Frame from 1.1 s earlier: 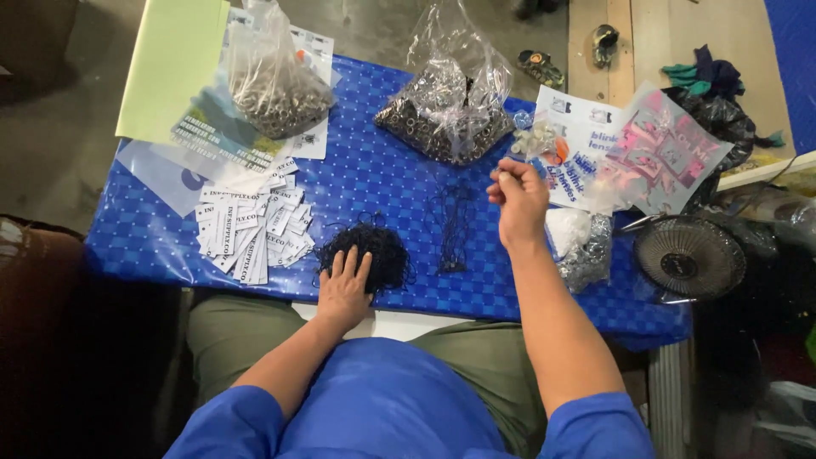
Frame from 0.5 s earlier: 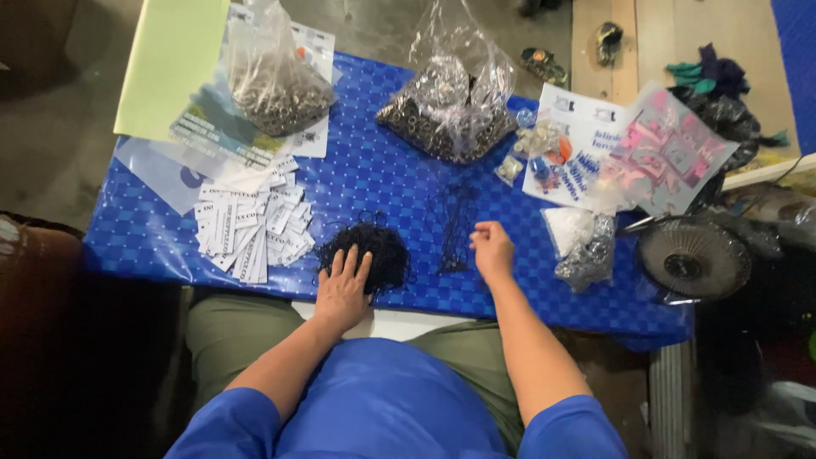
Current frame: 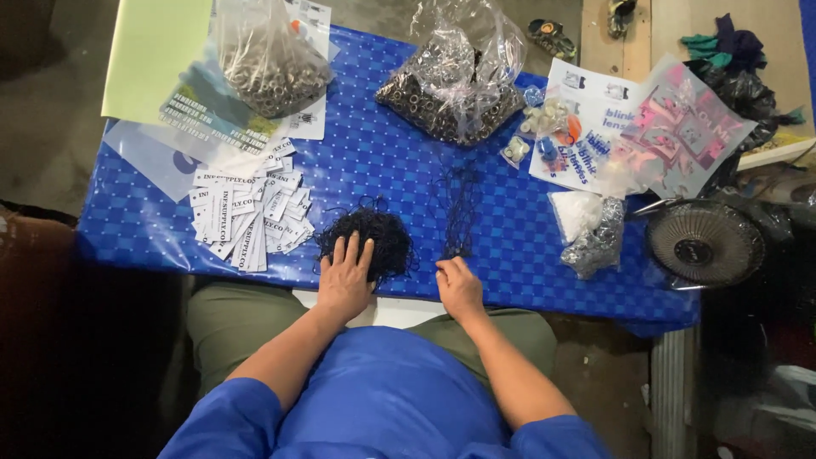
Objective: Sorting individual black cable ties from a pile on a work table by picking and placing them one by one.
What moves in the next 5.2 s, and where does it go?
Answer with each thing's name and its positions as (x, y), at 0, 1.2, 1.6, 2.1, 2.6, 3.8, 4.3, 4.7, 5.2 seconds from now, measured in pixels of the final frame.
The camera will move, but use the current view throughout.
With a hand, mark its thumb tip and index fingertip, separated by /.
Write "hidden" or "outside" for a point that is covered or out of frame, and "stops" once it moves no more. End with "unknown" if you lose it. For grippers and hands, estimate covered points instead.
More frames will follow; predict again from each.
thin black cable tie: hidden (418, 249) (470, 233) (470, 180) (455, 211) hidden hidden hidden hidden
thin black cable tie: hidden hidden hidden hidden hidden (398, 253) (410, 257) (463, 249) (467, 175)
left hand: (371, 286)/(369, 242) (416, 258)/(415, 256) (400, 267)/(400, 266) (370, 279)/(371, 244) (370, 278)/(370, 245) (369, 275)/(366, 243) (395, 259)/(392, 258) (386, 261)/(385, 261) (375, 278)/(379, 250)
right hand: (440, 273)/(437, 268) (426, 251)/(421, 244) (483, 230)/(480, 221) (484, 171)/(481, 166) (458, 243)/(456, 242) (418, 261)/(417, 267) (423, 256)/(424, 262) (476, 250)/(471, 250) (480, 165)/(481, 159)

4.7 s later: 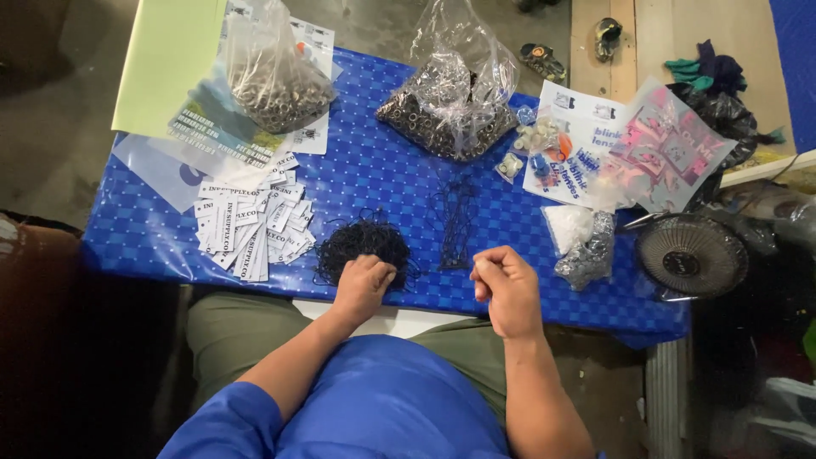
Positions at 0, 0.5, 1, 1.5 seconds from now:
thin black cable tie: (468, 261) (470, 192) (455, 224) hidden
left hand: (392, 274)/(391, 274) (380, 291)/(384, 263) (378, 290)/(382, 264) (370, 280)/(377, 251)
right hand: (480, 262)/(476, 262) (483, 182)/(483, 176) (456, 253)/(456, 251) (427, 276)/(425, 267)

